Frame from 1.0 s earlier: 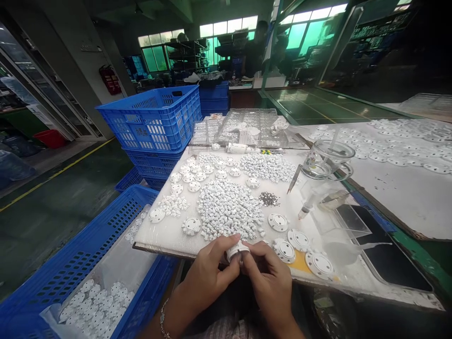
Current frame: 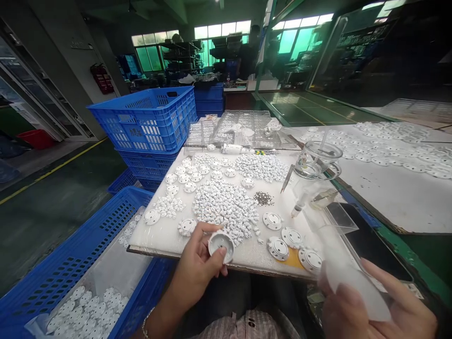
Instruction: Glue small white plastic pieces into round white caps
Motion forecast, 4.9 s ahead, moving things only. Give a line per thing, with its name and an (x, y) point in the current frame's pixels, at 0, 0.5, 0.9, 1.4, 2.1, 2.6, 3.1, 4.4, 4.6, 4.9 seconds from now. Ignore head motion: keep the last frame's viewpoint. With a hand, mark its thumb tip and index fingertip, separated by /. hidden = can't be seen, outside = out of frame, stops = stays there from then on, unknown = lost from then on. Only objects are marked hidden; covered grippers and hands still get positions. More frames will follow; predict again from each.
round white cap: (221, 247) (229, 262) (227, 261) (227, 261) (223, 256) stops
translucent glue squeeze bottle: (355, 291) (292, 281) (289, 277) (286, 274) (333, 248) (327, 240) stops
thin applicator stick: (314, 162) (314, 162) (314, 162) (314, 162) (314, 162) (322, 170) (298, 245) hidden (359, 194) (323, 163)
left hand: (227, 245)/(220, 232) (235, 262)/(229, 251) (233, 260)/(228, 251) (234, 258)/(228, 251) (232, 253)/(225, 247) stops
right hand: (337, 274)/(356, 270) (285, 271)/(298, 268) (281, 268)/(292, 266) (280, 268)/(292, 266) (320, 242)/(347, 237) (338, 188)/(347, 191) (311, 268)/(311, 264) unknown

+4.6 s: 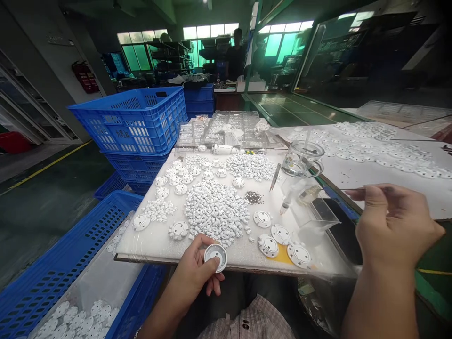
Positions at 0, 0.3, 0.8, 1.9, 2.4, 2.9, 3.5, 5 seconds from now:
round white cap: (215, 258) (215, 258) (231, 267) (238, 250) (235, 254) (236, 254) (238, 261) (219, 258)
thin applicator stick: (339, 189) (307, 161) (303, 158) stops
small white plastic piece: hidden hidden hidden hidden (195, 152) (233, 242) hidden hidden
left hand: (224, 254)/(216, 250) (223, 254)/(215, 250) (232, 272)/(232, 253) (204, 162)/(202, 159) (201, 156)/(197, 156) (230, 238)/(232, 237) (234, 260)/(244, 261) (224, 253)/(222, 243)
right hand: (370, 184)/(368, 185) (334, 181)/(340, 180) unknown

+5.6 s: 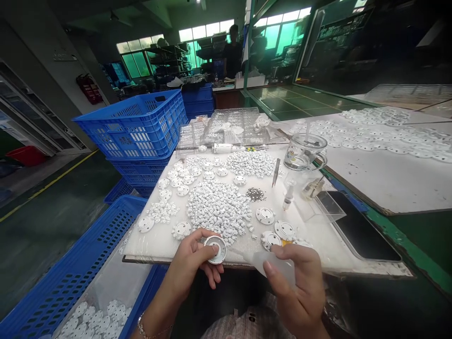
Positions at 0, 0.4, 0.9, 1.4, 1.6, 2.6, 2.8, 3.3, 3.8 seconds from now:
translucent glue squeeze bottle: (275, 268) (269, 262) (271, 260) (361, 256) (355, 247) (332, 237) stops
thin applicator stick: (304, 152) (304, 152) (304, 152) (304, 152) (304, 152) (304, 152) (314, 157) (312, 157) (264, 246)
right hand: (271, 261)/(276, 255) (266, 257)/(271, 256) (266, 255)/(275, 256) (348, 245)/(368, 252) (340, 238)/(374, 251) (384, 224)/(404, 227) (334, 184)/(340, 180) (322, 176)/(326, 177) (301, 262)/(298, 257)

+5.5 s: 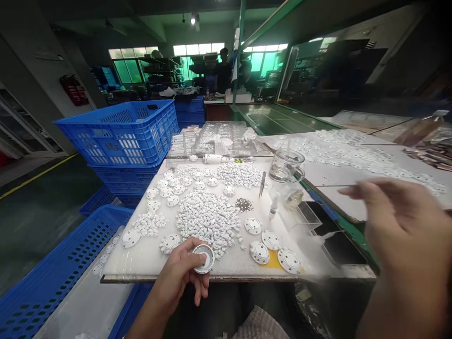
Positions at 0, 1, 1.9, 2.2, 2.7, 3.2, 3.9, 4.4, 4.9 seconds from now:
round white cap: (203, 258) (217, 273) (227, 258) (228, 259) (226, 258) (226, 263) (232, 270) (221, 271) (225, 276)
translucent glue squeeze bottle: (311, 245) (311, 245) (311, 245) (311, 245) (311, 245) (311, 245) (311, 245) (311, 245) (283, 264)
small white plastic piece: hidden hidden hidden hidden (205, 210) (225, 257) (233, 263) hidden hidden
left hand: (207, 253)/(208, 253) (220, 266)/(219, 255) (212, 217)/(214, 217) (211, 214)/(214, 219) (213, 212)/(215, 214) (223, 256)/(227, 257) (229, 276)/(231, 265) (213, 280)/(223, 271) (215, 285)/(228, 276)

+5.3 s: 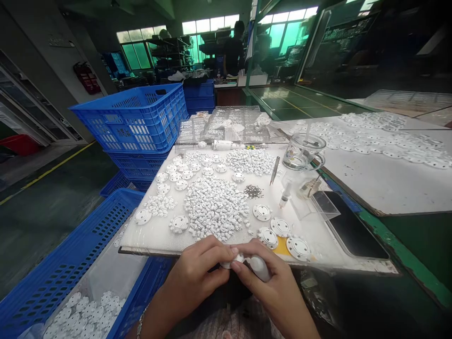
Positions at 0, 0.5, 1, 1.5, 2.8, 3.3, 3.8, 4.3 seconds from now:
round white cap: (233, 259) (229, 250) (226, 254) (228, 258) (220, 253) (223, 256) (221, 258) (222, 251)
translucent glue squeeze bottle: (258, 267) (282, 246) (291, 271) hidden (335, 244) (318, 238) (314, 226) (314, 226)
thin applicator stick: (302, 152) (302, 152) (302, 152) (302, 152) (302, 152) (302, 152) (309, 157) (254, 250)
left hand: (226, 265)/(239, 260) (219, 257)/(231, 247) (229, 254)/(221, 242) (231, 252)/(221, 246) (223, 247)/(215, 243) (228, 249)/(218, 245) (225, 251)/(215, 247) (226, 245)/(215, 239)
right hand: (233, 259)/(232, 251) (265, 242)/(268, 237) (282, 270)/(288, 256) unknown

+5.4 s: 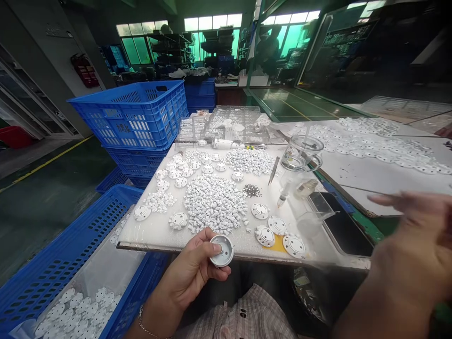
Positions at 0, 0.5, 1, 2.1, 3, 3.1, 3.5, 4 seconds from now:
round white cap: (221, 250) (219, 253) (248, 254) (353, 276) (269, 277) (267, 276) (264, 276) (259, 263)
left hand: (225, 245)/(214, 243) (225, 247)/(214, 245) (248, 267)/(250, 253) (269, 165)/(265, 165) (273, 279)/(282, 272) (265, 270)/(276, 265) (269, 270)/(276, 264) (261, 283)/(267, 261)

